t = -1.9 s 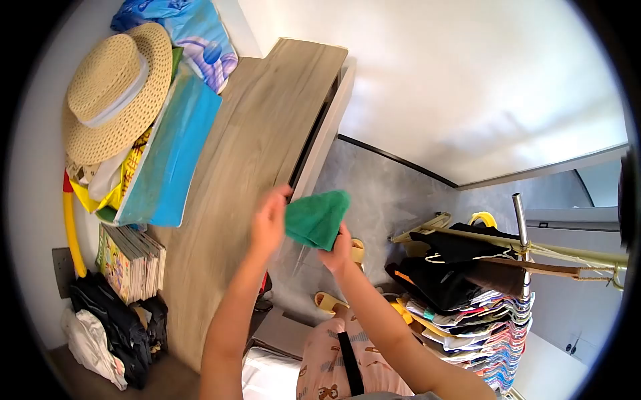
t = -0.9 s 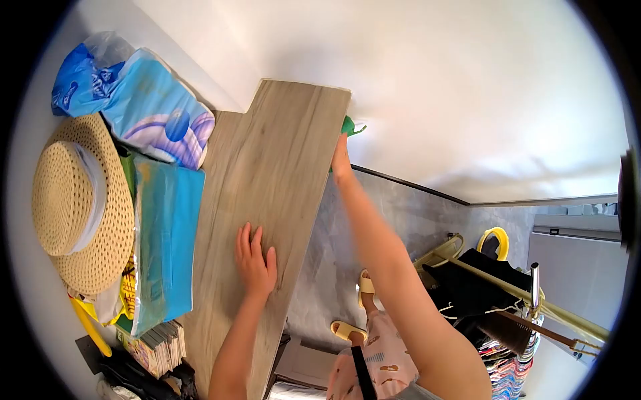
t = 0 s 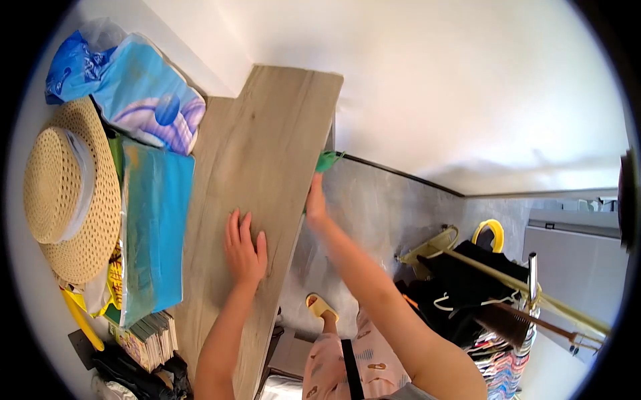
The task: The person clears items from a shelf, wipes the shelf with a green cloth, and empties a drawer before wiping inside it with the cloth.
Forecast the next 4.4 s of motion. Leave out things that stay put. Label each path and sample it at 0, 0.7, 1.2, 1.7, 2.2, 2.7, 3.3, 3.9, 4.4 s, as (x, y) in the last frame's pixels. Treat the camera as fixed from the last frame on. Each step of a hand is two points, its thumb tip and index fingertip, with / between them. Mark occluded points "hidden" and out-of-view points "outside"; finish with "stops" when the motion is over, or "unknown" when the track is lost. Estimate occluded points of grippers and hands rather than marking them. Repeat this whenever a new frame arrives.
green cloth: (324, 163) (307, 215) (293, 264) (300, 251) (345, 111) (307, 225) (348, 222) (404, 216) (426, 137)
wooden drawer: hidden (305, 239) (305, 239) hidden hidden hidden (329, 234) (346, 241) (346, 241)
right hand: (319, 173)/(304, 170) (295, 236)/(297, 223) (288, 278)/(280, 266) (298, 261)/(287, 253) (339, 115)/(321, 120) (309, 219)/(299, 219) (355, 236)/(343, 237) (387, 239)/(398, 214) (410, 161)/(415, 136)

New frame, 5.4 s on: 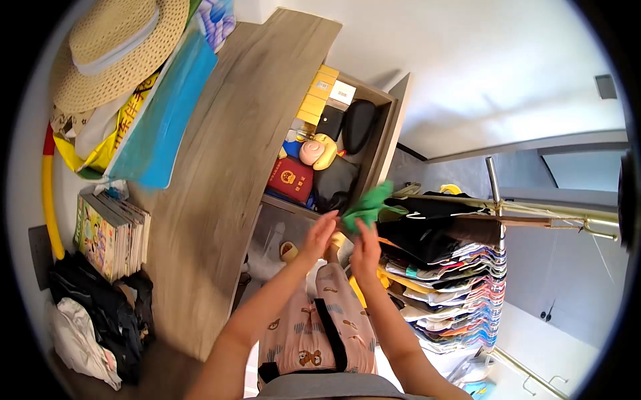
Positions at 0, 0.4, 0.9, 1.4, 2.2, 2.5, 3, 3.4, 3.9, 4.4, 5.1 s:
green cloth: (369, 207) (262, 228) (339, 217) (366, 188) (395, 104) (367, 94) (384, 97) (385, 126) (359, 209) (243, 175) (205, 189)
left hand: (332, 220)/(338, 216) (283, 232)/(271, 224) (359, 229)/(353, 220) (369, 198)/(366, 189) (393, 106)/(400, 95) (376, 95)/(371, 82) (401, 103)/(396, 101) (385, 135)/(394, 128) (352, 224)/(360, 216) (248, 208)/(239, 191) (328, 195)/(313, 182)
right hand: (357, 239)/(357, 222) (370, 177)/(386, 158) (383, 175)/(399, 159) (401, 130)/(408, 120) (397, 135)/(409, 121) (398, 136)/(409, 121) (400, 135)/(411, 122) (401, 133)/(410, 122) (390, 152)/(405, 132) (377, 184)/(375, 167) (333, 171)/(336, 144)

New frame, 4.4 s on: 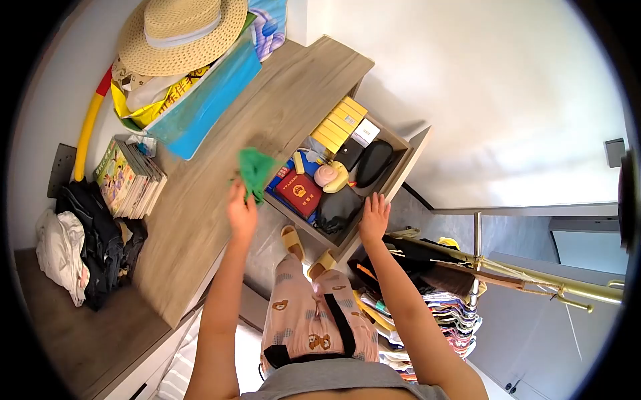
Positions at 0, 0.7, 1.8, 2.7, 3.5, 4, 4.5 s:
green cloth: (255, 171) (222, 174) stops
yellow and pink snail lamp: (330, 177) (333, 175) (315, 135) (283, 112) stops
gray drawstring pouch: (339, 210) (339, 210) (245, 134) (242, 128) stops
stack of blue and red booklets: (297, 191) (297, 191) (297, 191) (306, 187) (328, 189) (336, 164) (194, 222)
left hand: (249, 196)/(246, 180) (321, 210)/(313, 196) (244, 142)/(234, 139) (308, 214)/(305, 202) (310, 191)/(298, 193) (330, 187)/(316, 171) (193, 245)/(188, 240)
right hand: (367, 213)/(370, 197) (332, 190)/(342, 169) (328, 143)/(319, 143) (324, 196)/(323, 201) (351, 190)/(354, 187) (381, 192)/(378, 177) (210, 214)/(216, 192)

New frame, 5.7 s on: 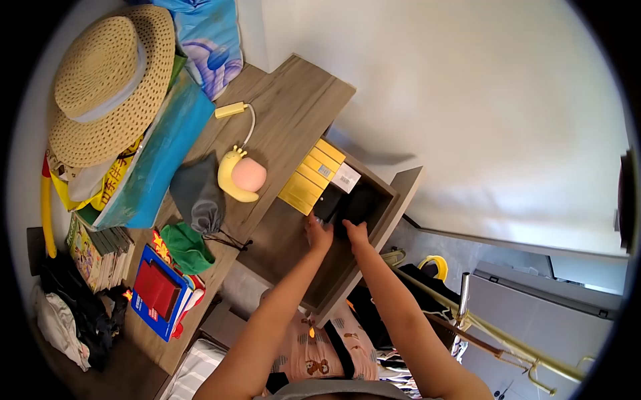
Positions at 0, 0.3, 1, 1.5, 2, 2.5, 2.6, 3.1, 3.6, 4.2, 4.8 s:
black oval case: (358, 208) (355, 209) (353, 218) (172, 236) (180, 234) stops
small black wallet: (329, 203) (327, 203) (299, 236) (146, 253) (146, 247) stops
yellow and white flat box: hidden hidden hidden hidden (286, 205) (284, 209) (284, 208) (285, 219) (294, 254) (264, 107) (254, 105)
yellow and white flat box: hidden hidden hidden hidden (298, 191) (295, 196) (296, 195) (297, 193) (343, 237) (312, 98) (278, 75)
left hand: (331, 224)/(310, 206) (327, 205)/(314, 210) (292, 248)/(288, 242) (151, 266)/(152, 262) (192, 280)/(180, 271) (300, 205)/(291, 206) (300, 203)/(293, 204) (299, 224)/(298, 226) (292, 276)/(284, 274) (268, 146)/(263, 136) (326, 183)/(309, 186)
right hand: (343, 220)/(357, 221) (338, 216)/(360, 220) (340, 234)/(361, 229) (180, 256)/(190, 237) (297, 225)/(299, 211) (304, 217)/(313, 196) (304, 215)/(313, 194) (307, 211)/(308, 182) (373, 227)/(381, 214) (352, 122)/(347, 117) (327, 174)/(330, 150)

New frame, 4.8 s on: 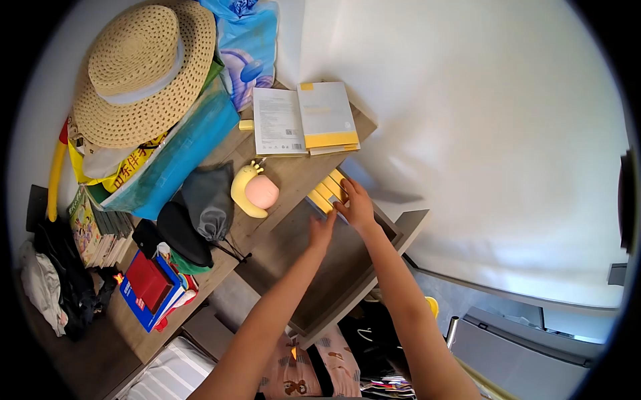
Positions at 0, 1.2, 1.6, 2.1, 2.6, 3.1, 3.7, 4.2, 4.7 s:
yellow and white flat box: (319, 203) (298, 258) (288, 277) (275, 125) stops
yellow and white flat box: (339, 177) (330, 202) (365, 214) (337, 120) stops
pair of yellow and white flat boxes: (330, 190) (330, 190) (330, 190) (330, 190) (330, 190) (319, 204) (321, 240) (210, 261) (198, 195)
small white box: (353, 211) (353, 211) (353, 211) (353, 211) (361, 241) (341, 231) (376, 247) (292, 196) (234, 138)
left hand: (335, 212)/(317, 211) (295, 278)/(290, 279) (260, 298)/(259, 295) (259, 169)/(251, 157) (301, 244)/(293, 245) (326, 213)/(314, 219) (316, 266)/(301, 260) (208, 295)/(203, 281) (206, 216)/(221, 213)
right hand: (337, 203)/(344, 182) (337, 220)/(342, 206) (407, 224)/(400, 223) (359, 162)/(355, 159) (355, 251)/(368, 228) (341, 241)/(351, 213) (400, 248)/(384, 241) (301, 201)/(306, 189) (247, 181)/(267, 159)

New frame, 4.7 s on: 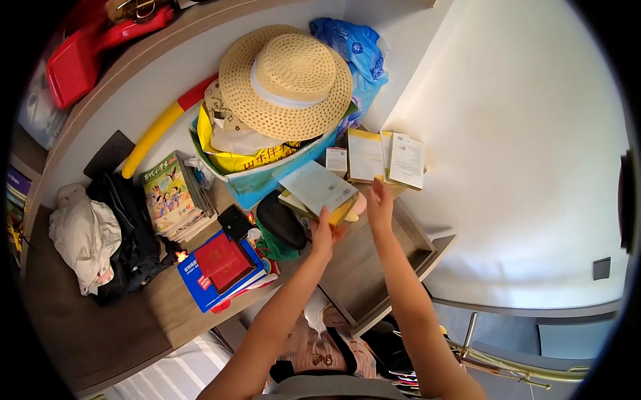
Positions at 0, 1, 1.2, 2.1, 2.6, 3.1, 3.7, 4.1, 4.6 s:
green cloth: (272, 245) (278, 242) (253, 223) (371, 281) (372, 252) (397, 244) (398, 250) (344, 235) (350, 246)
left hand: (328, 207)/(331, 209) (275, 244)/(270, 235) (242, 226)/(241, 221) (364, 280)/(363, 262) (376, 266)/(386, 256) (405, 256)/(407, 242) (402, 262)/(407, 250) (356, 242)/(352, 229) (361, 258)/(358, 244)
right hand: (365, 188)/(375, 177) (318, 257)/(315, 253) (321, 259)/(318, 255) (393, 278)/(395, 271) (424, 265)/(439, 259) stops

